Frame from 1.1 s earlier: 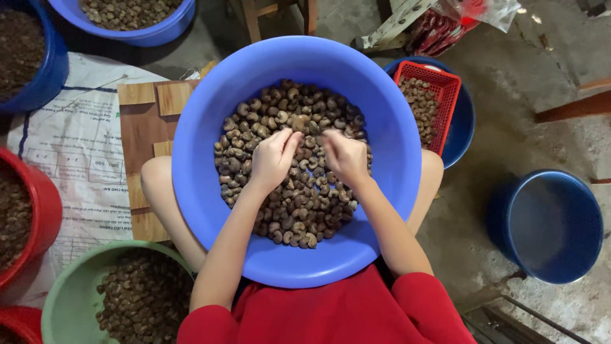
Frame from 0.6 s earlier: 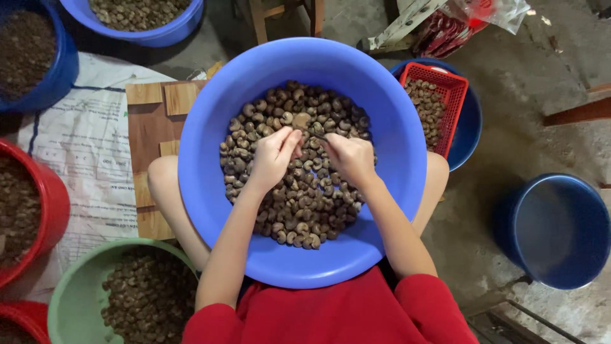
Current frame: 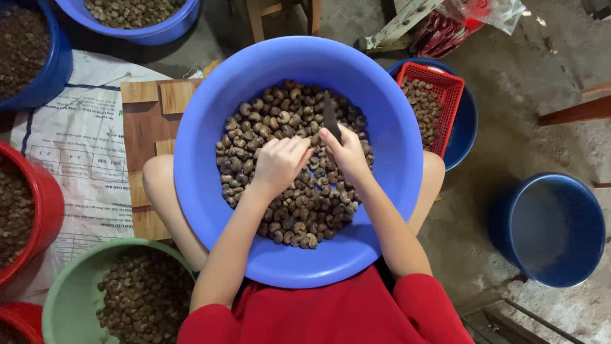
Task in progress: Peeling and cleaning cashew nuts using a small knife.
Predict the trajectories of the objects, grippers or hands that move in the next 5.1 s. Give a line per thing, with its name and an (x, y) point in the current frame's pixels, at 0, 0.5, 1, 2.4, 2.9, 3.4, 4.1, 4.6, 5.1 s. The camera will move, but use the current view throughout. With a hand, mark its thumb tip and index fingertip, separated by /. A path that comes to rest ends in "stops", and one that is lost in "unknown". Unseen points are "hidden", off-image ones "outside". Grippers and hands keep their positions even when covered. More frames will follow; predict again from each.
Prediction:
small dark-bladed knife: (330, 117) (335, 115) (322, 126) (331, 114) (323, 126) (367, 112) (414, 98) (338, 125) (322, 126)
brown cashew nut: (314, 140) (314, 137) (298, 129) (308, 142) (305, 131) hidden hidden hidden hidden
brown cashew nut: hidden hidden hidden hidden hidden hidden (355, 167) (321, 145) (295, 130)
left hand: (311, 148)/(305, 145) (311, 149)/(311, 159) (298, 138)/(292, 142) (309, 149)/(308, 146) (300, 132)/(294, 136) (325, 155)/(319, 147) (358, 180)/(354, 168) (319, 158)/(320, 152) (296, 142)/(299, 135)
right hand: (323, 131)/(321, 135) (325, 135)/(321, 134) (323, 138)/(330, 141) (333, 127)/(342, 131) (325, 130)/(333, 133) (346, 113)/(355, 114) (397, 98)/(407, 102) (326, 148)/(323, 142) (326, 141)/(330, 143)

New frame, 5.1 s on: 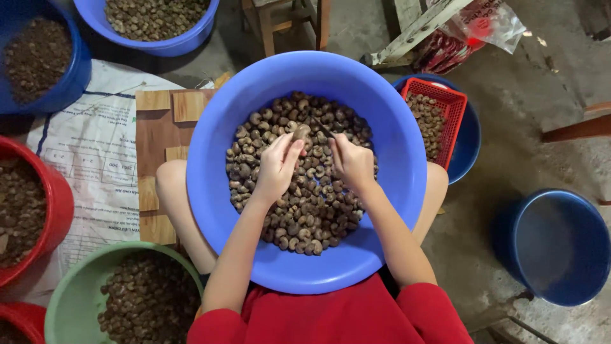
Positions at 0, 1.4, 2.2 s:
small dark-bladed knife: (327, 132) (319, 143) (336, 127)
brown cashew nut: (301, 134) (302, 142) (316, 150)
left hand: (301, 145)/(305, 138) (306, 146)/(299, 134) (316, 158)/(312, 144)

